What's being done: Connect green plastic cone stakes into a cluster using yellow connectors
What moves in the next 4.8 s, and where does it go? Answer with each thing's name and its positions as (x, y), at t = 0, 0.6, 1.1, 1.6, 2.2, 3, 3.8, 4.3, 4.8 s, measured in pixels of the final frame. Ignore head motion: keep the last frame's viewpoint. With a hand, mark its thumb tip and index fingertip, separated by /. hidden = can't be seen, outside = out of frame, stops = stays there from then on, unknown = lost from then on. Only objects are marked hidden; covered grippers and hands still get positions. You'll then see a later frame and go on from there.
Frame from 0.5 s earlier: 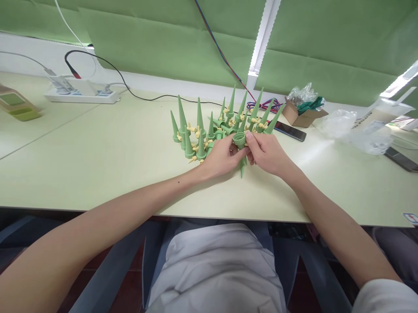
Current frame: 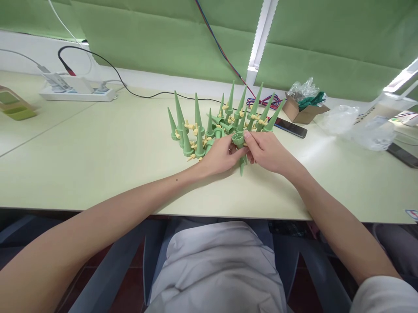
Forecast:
green cone stake with yellow connector: (239, 141) (238, 141) (240, 137) (243, 135) (243, 135) (247, 131) (244, 139) stops
left hand: (251, 149)/(242, 152) (251, 148)/(241, 151) (252, 143)/(241, 145) (259, 143)/(237, 145) (258, 144)/(239, 146) (254, 140)/(244, 134) (247, 127)/(244, 150) (250, 134)/(239, 150) (248, 142)/(238, 150)
right hand: (242, 132)/(253, 153) (241, 131)/(252, 154) (246, 125)/(254, 149) (251, 123)/(255, 149) (250, 123)/(255, 149) (256, 117)/(259, 145) (250, 123)/(252, 148) (247, 123)/(253, 148) (247, 125)/(257, 148)

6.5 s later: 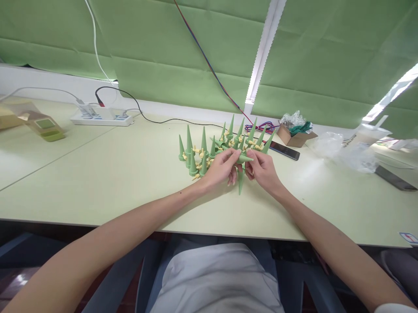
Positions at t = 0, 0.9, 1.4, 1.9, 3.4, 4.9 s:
green cone stake with yellow connector: (244, 158) (248, 164) (243, 170) (240, 174) (243, 165) (243, 164)
left hand: (244, 150)/(241, 161) (250, 154)/(243, 159) (243, 158)/(241, 163) (242, 161)/(243, 166) (246, 153)/(241, 154) (248, 160)/(242, 161)
right hand: (248, 150)/(251, 168) (248, 151)/(250, 170) (239, 154)/(246, 170) (237, 157)/(243, 174) (247, 147)/(251, 166) (246, 150)/(253, 172)

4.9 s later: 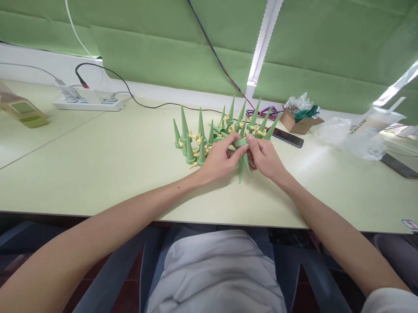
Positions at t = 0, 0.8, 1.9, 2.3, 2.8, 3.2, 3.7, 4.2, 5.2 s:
green cone stake with yellow connector: (243, 151) (243, 153) (243, 156) (243, 158) (241, 155) (242, 152) (241, 151) (238, 153) (236, 160)
left hand: (249, 147)/(242, 148) (247, 148)/(241, 151) (248, 150)/(241, 151) (247, 150)/(244, 152) (247, 142)/(244, 139) (242, 133)/(235, 152) (241, 131)/(235, 149) (239, 132)/(235, 151) (241, 137)/(239, 156)
right hand: (247, 135)/(253, 159) (245, 136)/(251, 161) (246, 133)/(256, 159) (245, 133)/(255, 158) (249, 130)/(253, 158) (252, 131)/(254, 158) (248, 134)/(252, 159) (244, 136)/(249, 163) (239, 142)/(245, 167)

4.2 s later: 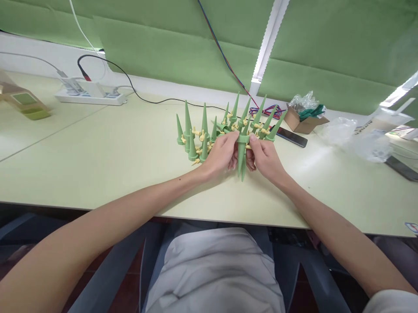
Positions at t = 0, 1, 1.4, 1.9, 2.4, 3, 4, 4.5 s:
green cone stake with yellow connector: (242, 150) (239, 158) (242, 155) (244, 155) (243, 156) (245, 159) (244, 160) (243, 162)
left hand: (243, 129)/(238, 149) (244, 134)/(243, 154) (249, 135)/(243, 150) (252, 136)/(240, 148) (254, 136)/(241, 148) (258, 138)/(244, 150) (253, 141)/(243, 151) (251, 143)/(246, 153)

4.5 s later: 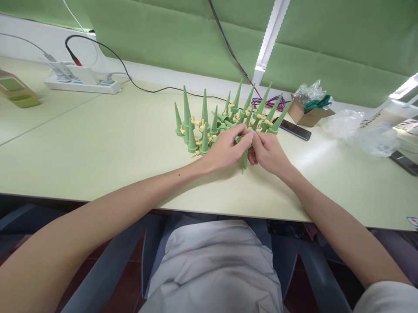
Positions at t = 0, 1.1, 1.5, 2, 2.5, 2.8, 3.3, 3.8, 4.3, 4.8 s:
green cone stake with yellow connector: (245, 154) (245, 154) (245, 155) (247, 153) (246, 149) (247, 145) (247, 139) (249, 135) (252, 139) (253, 139)
left hand: (254, 134)/(248, 144) (254, 135)/(246, 145) (256, 135)/(247, 146) (259, 135)/(248, 145) (265, 137)/(248, 143) (266, 138)/(249, 143) (264, 133)/(243, 136) (248, 117)/(238, 154) (253, 126)/(244, 156) (253, 128)/(247, 157)
right hand: (246, 128)/(254, 155) (246, 129)/(254, 156) (245, 130)/(254, 156) (247, 128)/(257, 154) (250, 128)/(261, 153) (250, 128)/(263, 153) (254, 123)/(258, 152) (258, 122)/(257, 147) stops

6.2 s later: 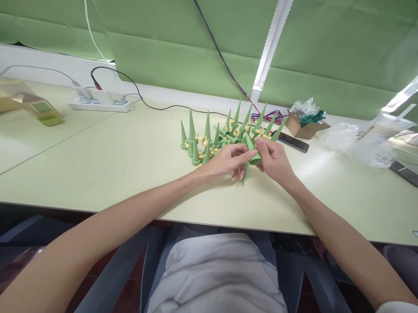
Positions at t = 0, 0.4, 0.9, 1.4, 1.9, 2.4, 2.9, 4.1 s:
green cone stake with yellow connector: (252, 151) (250, 147) (252, 152) (250, 147) (249, 146) (248, 147) (244, 152) (241, 153)
left hand: (262, 152)/(249, 162) (263, 158)/(246, 158) (255, 162)/(251, 157) (253, 155)/(251, 151) (256, 152)/(248, 150) (256, 141)/(245, 151) (249, 139)/(243, 166) (241, 133)/(247, 168)
right hand: (255, 139)/(262, 158) (257, 138)/(264, 157) (252, 140)/(261, 162) (258, 134)/(261, 158) (258, 135)/(263, 159) (258, 135)/(262, 159) (248, 142)/(255, 164) (244, 145)/(252, 168)

